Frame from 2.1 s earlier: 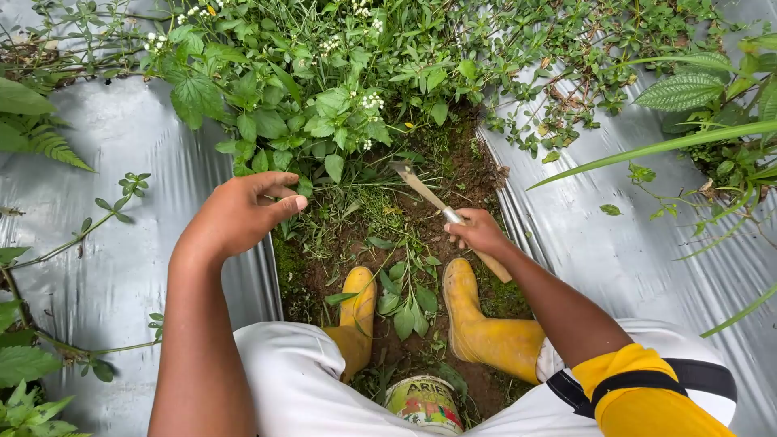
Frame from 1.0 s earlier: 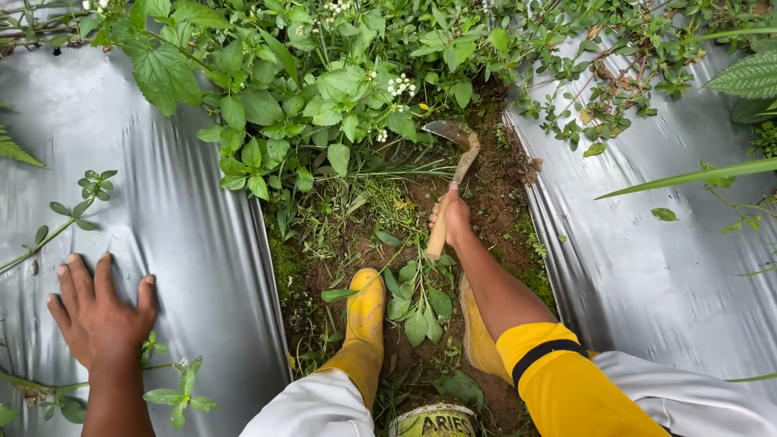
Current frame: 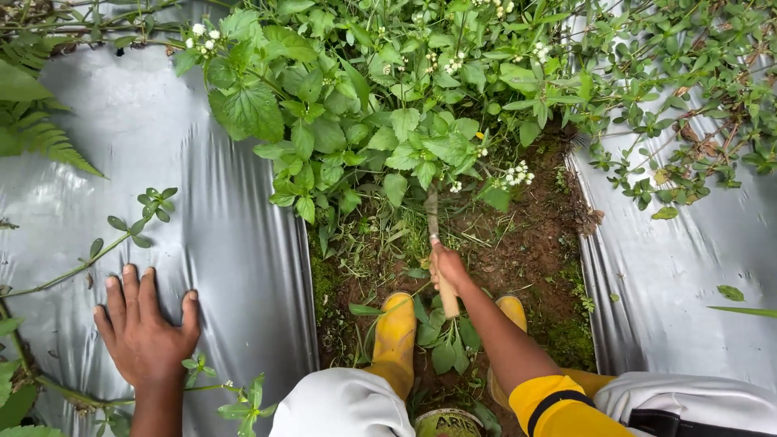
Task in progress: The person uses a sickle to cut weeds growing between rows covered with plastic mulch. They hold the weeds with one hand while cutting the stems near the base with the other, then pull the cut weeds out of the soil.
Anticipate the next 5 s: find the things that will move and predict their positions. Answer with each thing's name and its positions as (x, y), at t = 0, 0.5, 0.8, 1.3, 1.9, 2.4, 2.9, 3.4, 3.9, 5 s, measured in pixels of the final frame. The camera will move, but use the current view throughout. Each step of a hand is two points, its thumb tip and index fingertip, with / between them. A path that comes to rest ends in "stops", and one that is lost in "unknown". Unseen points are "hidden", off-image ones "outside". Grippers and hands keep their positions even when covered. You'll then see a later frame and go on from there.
sickle with wooden handle: (433, 231) (447, 224) (420, 222) (430, 189) (431, 212) (440, 230) (445, 211) (441, 194) (444, 285) (554, 197)
leafy weed stalk with white flowers: (437, 148) (437, 148) (437, 148) (437, 148) (437, 148) (432, 162) (398, 192) (368, 214) (362, 232) (377, 321)
left hand: (187, 294)/(147, 271) (190, 295)/(150, 272) (187, 296)/(148, 272) (187, 296)/(148, 274) (188, 295)/(149, 273) (188, 293)/(150, 271) (191, 294)/(152, 270) (189, 293)/(149, 269) (189, 295)/(148, 270) (346, 269)/(336, 253)
right hand: (437, 242)/(431, 260) (448, 233)/(440, 249) (423, 223)/(413, 237) (428, 188)/(420, 202) (436, 190)/(449, 181) (434, 174)/(425, 187) (445, 180)/(436, 190) (439, 203)/(432, 210) (431, 256)/(429, 266) (553, 234)/(562, 227)

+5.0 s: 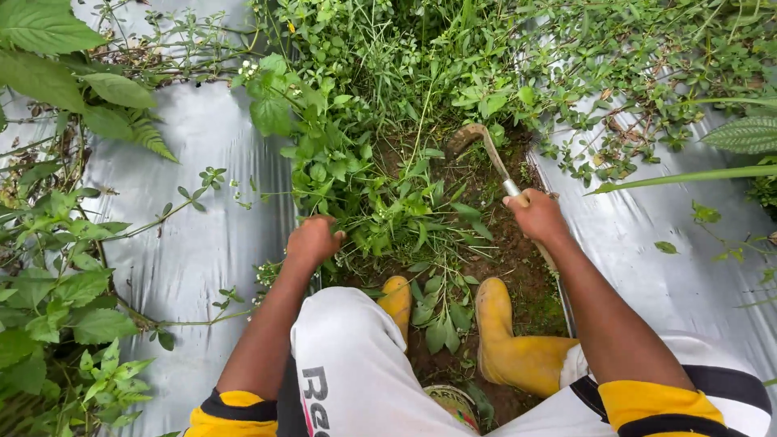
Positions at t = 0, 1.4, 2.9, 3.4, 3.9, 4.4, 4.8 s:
sickle with wooden handle: (505, 177) (496, 172) (495, 212) (482, 223) (496, 202) (506, 195) (511, 200)
leafy weed stalk with white flowers: (346, 218) (291, 109) (320, 165) (330, 135) (329, 141) (319, 134) (295, 142)
left hand: (342, 239)/(336, 229) (278, 79)/(281, 79) (359, 145)/(362, 146) (380, 121)/(376, 125) (379, 131)/(375, 134) (354, 118)/(352, 119) (309, 110)/(309, 109)
right hand: (505, 205)/(517, 204) (513, 215)/(514, 205) (511, 232)/(509, 242) (495, 247)/(501, 252) (504, 227)/(506, 242) (518, 227)/(520, 223) (523, 235)/(529, 223)

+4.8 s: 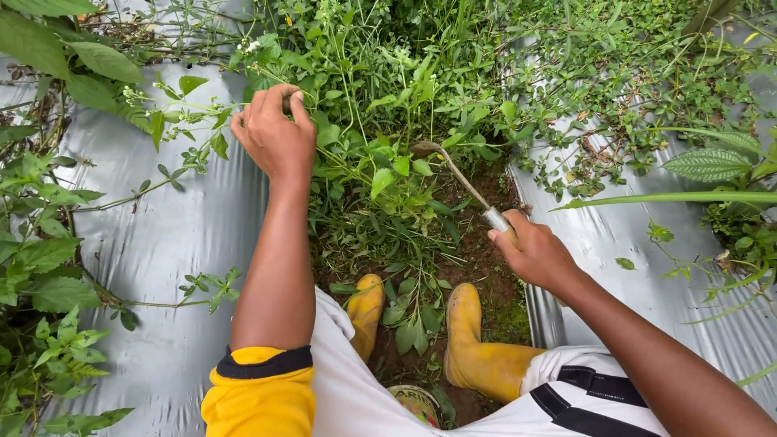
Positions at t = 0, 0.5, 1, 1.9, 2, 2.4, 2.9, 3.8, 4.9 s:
sickle with wooden handle: (483, 204) (491, 196) (481, 217) (526, 159) (517, 164) (486, 171) (499, 157) (533, 141) (501, 206)
leafy weed stalk with white flowers: (279, 127) (288, 130) (295, 129) (356, 142) (368, 142) (381, 148) (408, 129) (382, 109) (319, 64)
left hand: (295, 99)/(296, 97) (274, 96)/(274, 94) (291, 92)/(290, 89) (365, 108)/(366, 106) (377, 111)/(379, 109) (397, 119)/(402, 120) (418, 172)/(417, 162) (416, 158)/(415, 155) (361, 95)/(363, 97)
right hand: (491, 237)/(498, 227) (504, 225)/(501, 230) (499, 242)/(498, 247) (508, 205)/(517, 200) (492, 208)/(508, 199) (465, 228)/(481, 211) (469, 202)/(483, 199) (497, 182)/(512, 178) (508, 232)/(506, 261)

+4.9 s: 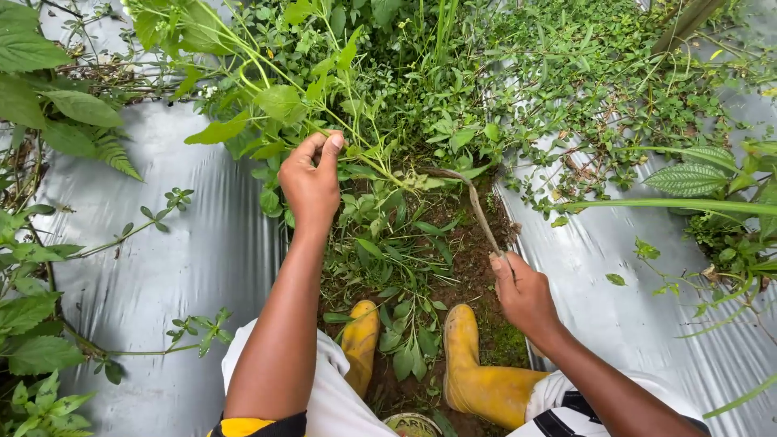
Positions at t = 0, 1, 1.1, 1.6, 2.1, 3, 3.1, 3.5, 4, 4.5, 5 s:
sickle with wooden handle: (488, 233) (478, 239) (485, 239) (496, 235) (483, 238) (513, 226) (511, 233) (476, 244) (467, 251) (470, 253) (497, 234)
leafy weed stalk with white flowers: (297, 109) (326, 116) (322, 109) (314, 114) (309, 112) (285, 113) (276, 112) (281, 113) (306, 112) (292, 111) (276, 117)
left hand: (342, 136)/(344, 137) (363, 148)/(368, 148) (354, 144)/(358, 145) (360, 146)/(363, 146) (364, 150)/(369, 153) (342, 146)/(341, 153) (332, 146)/(331, 152) (338, 148)/(338, 153) (356, 156)/(356, 160) (341, 153)/(340, 160) (324, 147)/(328, 148)
right hand: (497, 259)/(497, 288) (489, 261)/(484, 289) (494, 259)/(484, 288) (501, 258)/(481, 279) (492, 259)/(487, 285) (519, 248)/(506, 273) (517, 255)/(507, 274) (487, 268)/(499, 273) (479, 270)/(487, 294) (485, 271)/(494, 300) (510, 249)/(512, 283)

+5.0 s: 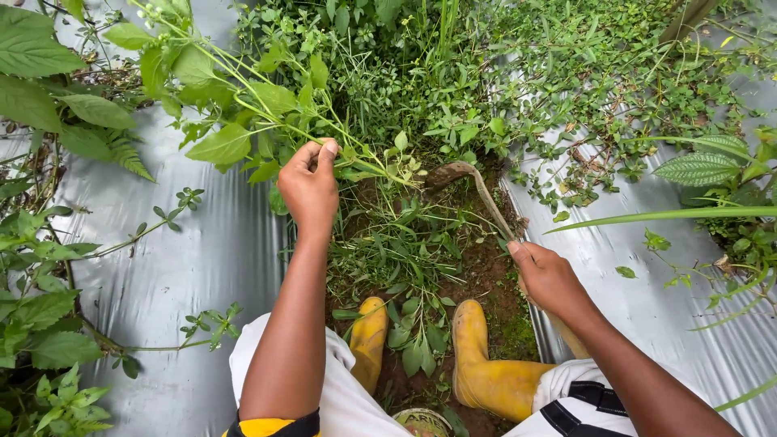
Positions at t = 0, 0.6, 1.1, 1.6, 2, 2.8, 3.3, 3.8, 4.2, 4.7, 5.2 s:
sickle with wooden handle: (504, 228) (485, 240) (481, 238) (481, 237) (482, 240) (497, 231) (479, 240) (489, 231) (482, 237) stops
leafy weed stalk with white flowers: (282, 115) (291, 107) (316, 110) (318, 111) (320, 109) (278, 106) (272, 105) (284, 110) (290, 112) (285, 113) (280, 113)
left hand: (330, 145)/(333, 145) (336, 137)/(343, 138) (358, 144)/(361, 145) (362, 146)/(365, 149) (361, 148)/(366, 154) (330, 132)/(337, 133) (326, 135)/(331, 137) (341, 141)/(342, 147) (351, 150)/(348, 155) (350, 149)/(349, 156) (346, 145)/(347, 156)
right hand: (517, 242)/(519, 277) (497, 257)/(503, 290) (491, 259)/(480, 282) (491, 260)/(481, 284) (492, 261)/(482, 287) (504, 255)/(487, 278) (492, 264)/(484, 288) (500, 257)/(490, 277) (488, 259)/(489, 284) stops

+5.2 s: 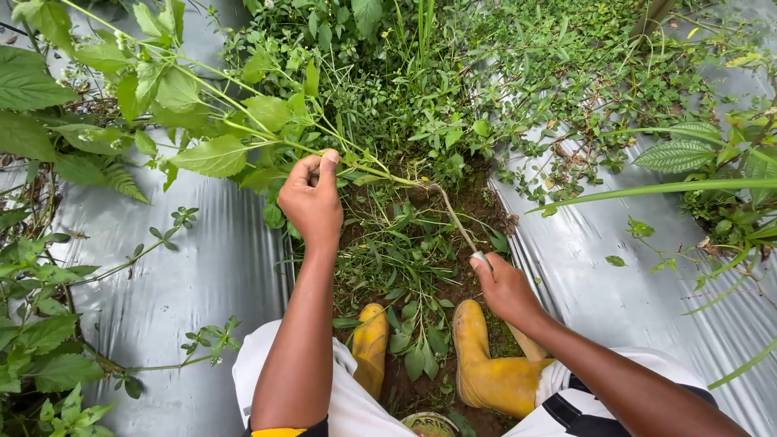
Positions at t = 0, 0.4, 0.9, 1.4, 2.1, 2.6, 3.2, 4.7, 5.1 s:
sickle with wooden handle: (467, 238) (471, 227) (470, 235) (461, 236) (488, 221) (466, 233) (466, 235) (468, 244) (480, 226)
leafy weed stalk with white flowers: (267, 127) (280, 126) (268, 133) (274, 132) (287, 125) (328, 125) (342, 125) (253, 130) (309, 128)
left hand: (333, 155)/(334, 165) (343, 160)/(342, 165) (327, 159)/(327, 164) (337, 166)/(338, 172) (344, 167)/(344, 165) (364, 177)/(364, 171) (368, 176)/(367, 169) (324, 160)/(326, 162) (345, 179)/(336, 162)
right hand: (477, 260)/(484, 279) (483, 252)/(478, 272) (483, 260)/(480, 278) (474, 263)/(481, 270) (494, 240)/(488, 265) (477, 260)/(465, 277) (474, 259)/(467, 281) (478, 264)/(473, 286) (487, 247)/(476, 265)

